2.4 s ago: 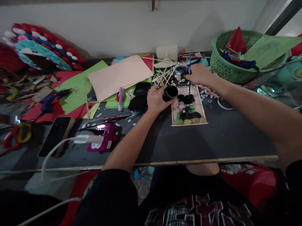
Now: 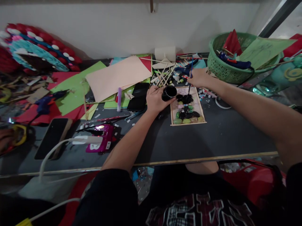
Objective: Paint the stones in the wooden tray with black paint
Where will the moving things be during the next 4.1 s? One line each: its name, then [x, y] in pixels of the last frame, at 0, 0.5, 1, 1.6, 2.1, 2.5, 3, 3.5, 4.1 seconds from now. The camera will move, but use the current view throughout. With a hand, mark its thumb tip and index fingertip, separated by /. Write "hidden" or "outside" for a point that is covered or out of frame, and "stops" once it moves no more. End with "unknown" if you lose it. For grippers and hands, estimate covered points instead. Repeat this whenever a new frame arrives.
blue paintbrush: [191, 77] [192, 74] [215, 65] [182, 85] [175, 76] [172, 72] [170, 76] [179, 57] [176, 73]
right hand: [188, 79]/[189, 82] [189, 78]/[189, 80] [200, 66]/[194, 67] [174, 86]/[175, 87] [168, 83]/[175, 84] [167, 62]/[171, 64] [162, 66]/[172, 74] [172, 43]/[172, 61] [167, 66]/[171, 77]

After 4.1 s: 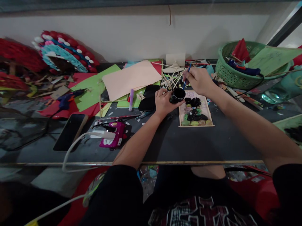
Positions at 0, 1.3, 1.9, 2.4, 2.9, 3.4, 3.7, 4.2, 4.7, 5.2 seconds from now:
small cup of black paint: [178, 95] [198, 103] [204, 111] [201, 111] [178, 100] [175, 103] stops
blue paintbrush: [186, 78] [205, 75] [203, 95] [210, 92] [187, 87] [186, 91] [190, 91] [193, 97] [195, 97] [196, 98]
crumpled tissue scrap: [141, 97] [141, 97] [141, 97] [141, 97] [141, 97] [140, 98] [140, 98] [173, 94] [184, 98] [183, 101]
left hand: [185, 102]/[173, 96] [195, 113]/[188, 99] [194, 119]/[196, 104] [191, 117]/[190, 104] [176, 106]/[169, 95] [151, 95]/[150, 87] [140, 96]/[141, 96] [169, 91]/[170, 91] [183, 99]/[183, 98] [182, 102]/[182, 101]
right hand: [179, 71]/[181, 81] [197, 70]/[198, 81] [197, 92]/[199, 97] [205, 88]/[204, 96] [184, 81]/[185, 86] [182, 84]/[185, 94] [190, 84]/[188, 93] [198, 91]/[191, 95] [196, 92]/[190, 96] [193, 95]/[189, 101]

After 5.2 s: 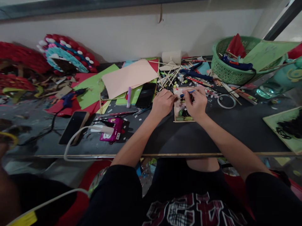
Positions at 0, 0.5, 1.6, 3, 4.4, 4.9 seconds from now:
blue paintbrush: [188, 94] [184, 99] [189, 96] [178, 92] [180, 94] [180, 94]
crumpled tissue scrap: [177, 97] [173, 100] [177, 98] [149, 81] hidden hidden
left hand: [176, 98]/[177, 97] [172, 99]/[174, 102] [174, 99]/[176, 98] [152, 82]/[153, 89] [142, 94]/[134, 86] [162, 108]/[157, 97]
right hand: [185, 91]/[182, 97] [179, 99]/[177, 99] [186, 95]/[181, 98] [174, 90]/[178, 99] unknown

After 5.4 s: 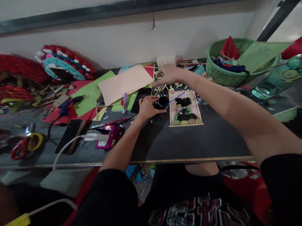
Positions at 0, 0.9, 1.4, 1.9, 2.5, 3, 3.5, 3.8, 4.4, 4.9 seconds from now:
small cup of black paint: [163, 102] [162, 101] [155, 97] stops
thin wooden stick with blackened tip: hidden [187, 73] [197, 81] [195, 90] [193, 92] [193, 92] [192, 93] [193, 93] [193, 92] [203, 90]
left hand: [164, 110]/[159, 100] [167, 110]/[159, 104] [164, 105]/[154, 105] [163, 105]/[153, 105] [163, 106]/[153, 105] [164, 106]/[153, 105] [164, 106]/[153, 105] [164, 106]/[153, 106] [164, 106]/[152, 106] [165, 106]/[154, 105]

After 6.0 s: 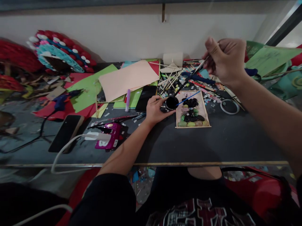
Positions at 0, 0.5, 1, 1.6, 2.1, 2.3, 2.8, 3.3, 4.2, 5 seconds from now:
small cup of black paint: [171, 104] [168, 102] [165, 101] stops
thin wooden stick with blackened tip: [191, 77] [215, 74] [202, 92] [200, 94] stops
left hand: [175, 111]/[168, 100] [174, 109]/[165, 102] [172, 108]/[161, 106] stops
right hand: [203, 33]/[203, 59] [241, 66]/[228, 76] [218, 87]/[214, 91] [216, 88]/[212, 92] [219, 90]/[213, 92] [220, 90]/[215, 93] [215, 89]/[212, 93] stops

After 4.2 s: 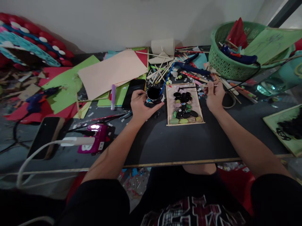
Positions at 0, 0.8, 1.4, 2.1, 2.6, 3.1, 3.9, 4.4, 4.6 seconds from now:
right hand: [212, 81]/[207, 85] [211, 82]/[207, 86] [214, 82]/[211, 88] [212, 83]/[209, 88] [218, 81]/[214, 87] [212, 81]/[210, 88] [217, 81]/[214, 87] [205, 81]/[204, 87] [205, 82]/[205, 89]

